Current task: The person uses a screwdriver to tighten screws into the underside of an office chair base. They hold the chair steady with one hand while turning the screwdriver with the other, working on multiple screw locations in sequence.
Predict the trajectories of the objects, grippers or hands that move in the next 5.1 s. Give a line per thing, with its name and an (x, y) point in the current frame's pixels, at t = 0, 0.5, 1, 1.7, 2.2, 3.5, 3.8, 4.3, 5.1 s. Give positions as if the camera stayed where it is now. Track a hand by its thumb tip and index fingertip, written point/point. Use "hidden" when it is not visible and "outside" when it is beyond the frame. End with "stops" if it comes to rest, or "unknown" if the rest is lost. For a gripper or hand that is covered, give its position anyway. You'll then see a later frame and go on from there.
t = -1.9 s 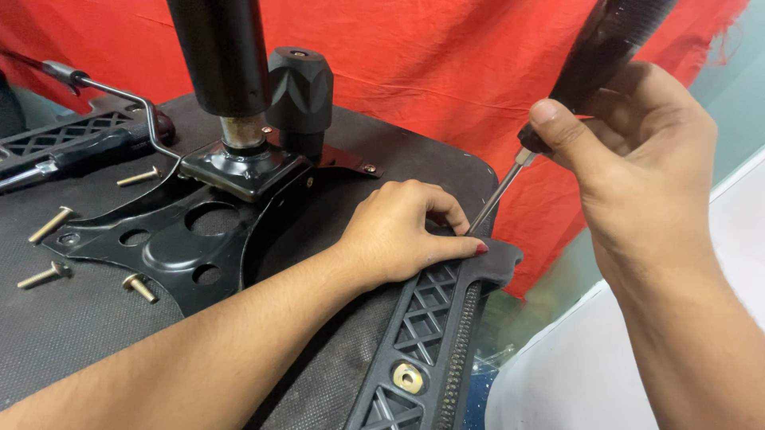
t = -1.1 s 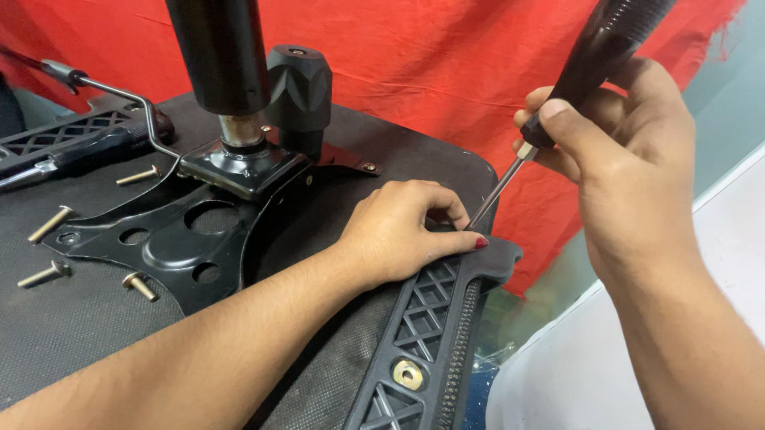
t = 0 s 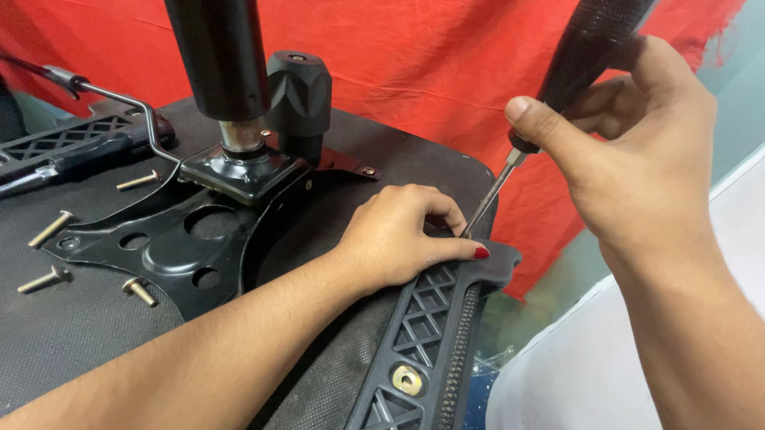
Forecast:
large black-handled screwdriver: (562, 84) (537, 81) (551, 81) (559, 84) (544, 81) (540, 81) (532, 80) (547, 83) (527, 85)
right hand: (521, 110)/(567, 60) (500, 109)/(533, 75) (523, 96)/(551, 62) (524, 96)/(552, 61) (532, 108)/(544, 48) (519, 100)/(537, 79) (488, 103)/(516, 66) (498, 104)/(538, 70) (496, 118)/(522, 73)

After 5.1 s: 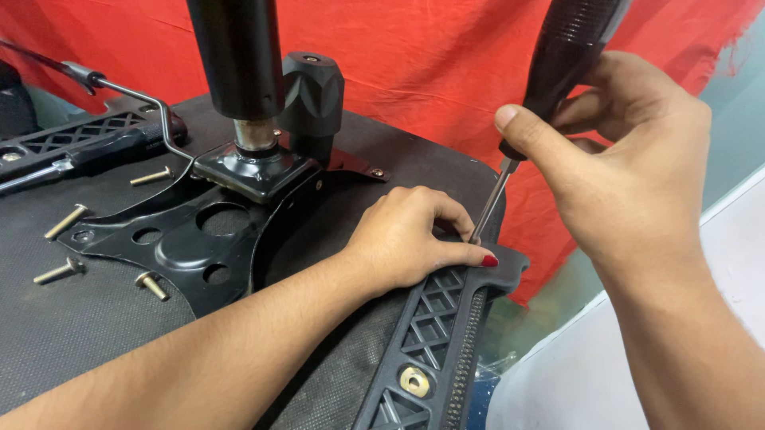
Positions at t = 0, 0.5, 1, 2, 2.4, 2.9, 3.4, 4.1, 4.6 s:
large black-handled screwdriver: (544, 91) (555, 92) (560, 88) (551, 89) (575, 95) (575, 93) (546, 94) stops
right hand: (511, 123)/(540, 78) (508, 104)/(555, 69) (548, 107)/(554, 52) (506, 107)/(554, 61) (561, 110)/(576, 78) (561, 104)/(579, 66) (516, 113)/(559, 48) (525, 111)/(546, 64) (520, 119)/(548, 72)

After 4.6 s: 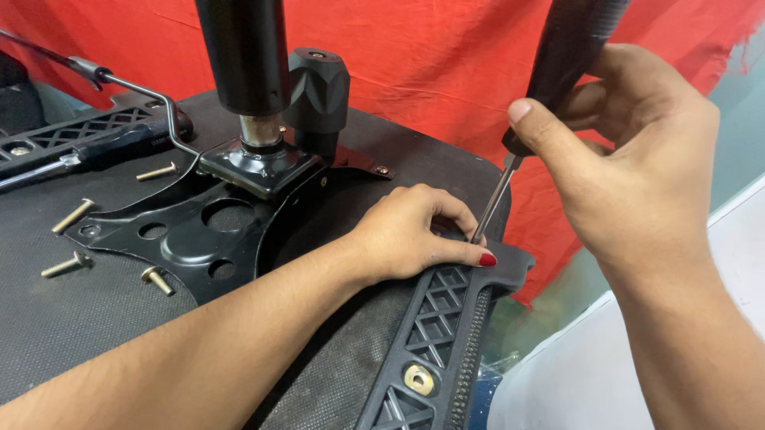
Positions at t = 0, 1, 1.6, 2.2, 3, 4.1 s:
large black-handled screwdriver: (549, 88) (583, 90) (564, 87) (568, 85) (546, 93) (566, 86)
right hand: (525, 115)/(553, 68) (532, 89)/(562, 61) (538, 88)/(576, 49) (550, 106)/(571, 57) (495, 114)/(548, 61) (539, 95)/(578, 57)

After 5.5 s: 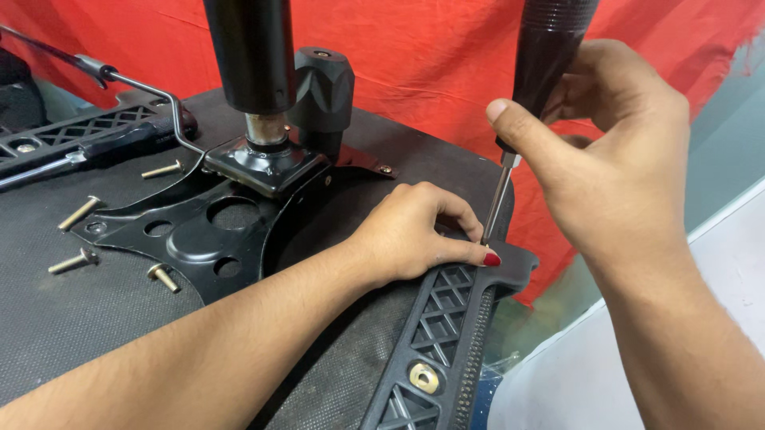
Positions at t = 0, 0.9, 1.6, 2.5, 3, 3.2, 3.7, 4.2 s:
large black-handled screwdriver: (532, 88) (561, 83) (529, 91) (525, 92) (606, 85) (623, 110) (610, 117) (630, 117)
right hand: (490, 105)/(525, 68) (537, 96)/(596, 38) (532, 110)/(555, 38) (503, 116)/(540, 70) (589, 91)/(639, 40) (607, 97)/(639, 70) (571, 119)/(619, 78) (594, 114)/(644, 74)

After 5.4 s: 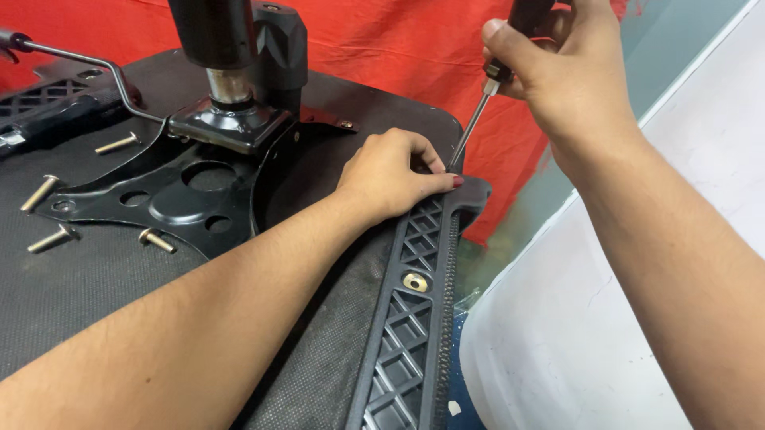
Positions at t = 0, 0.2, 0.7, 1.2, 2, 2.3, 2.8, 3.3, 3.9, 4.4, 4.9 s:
large black-handled screwdriver: (514, 33) (501, 31) (516, 9) (513, 10) (497, 19) (514, 21) (522, 19) (512, 15) (500, 14) (524, 26) (505, 19)
right hand: (486, 23)/outside (479, 45)/outside (507, 17)/outside (494, 28)/outside (470, 41)/outside (502, 39)/(519, 3) (500, 41)/outside (483, 41)/outside (478, 36)/outside (500, 42)/(519, 4) (493, 36)/outside

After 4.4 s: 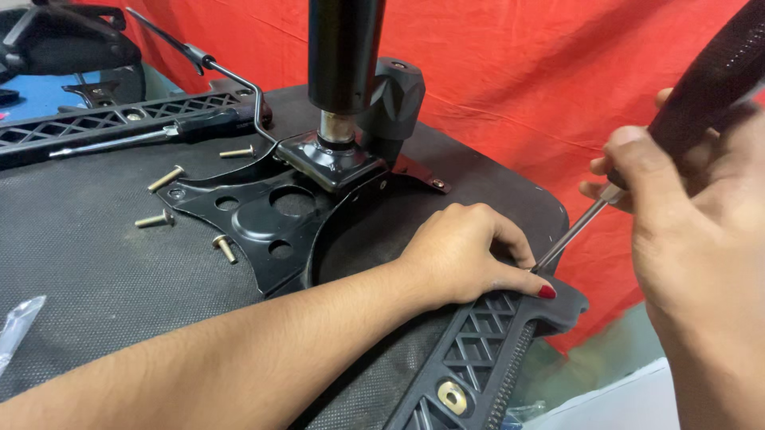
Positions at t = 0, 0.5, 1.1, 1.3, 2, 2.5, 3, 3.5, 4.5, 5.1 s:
large black-handled screwdriver: (667, 134) (642, 125) (656, 117) (659, 128) (637, 118) (629, 119) (637, 116) (627, 112) (621, 125) (646, 121)
right hand: (629, 146)/(666, 108) (621, 141)/(651, 101) (650, 129)/(670, 89) (611, 131)/(665, 100) (598, 130)/(670, 82) (583, 130)/(638, 97) (613, 131)/(667, 95) (621, 132)/(668, 88) (574, 140)/(658, 89) (598, 131)/(658, 85)

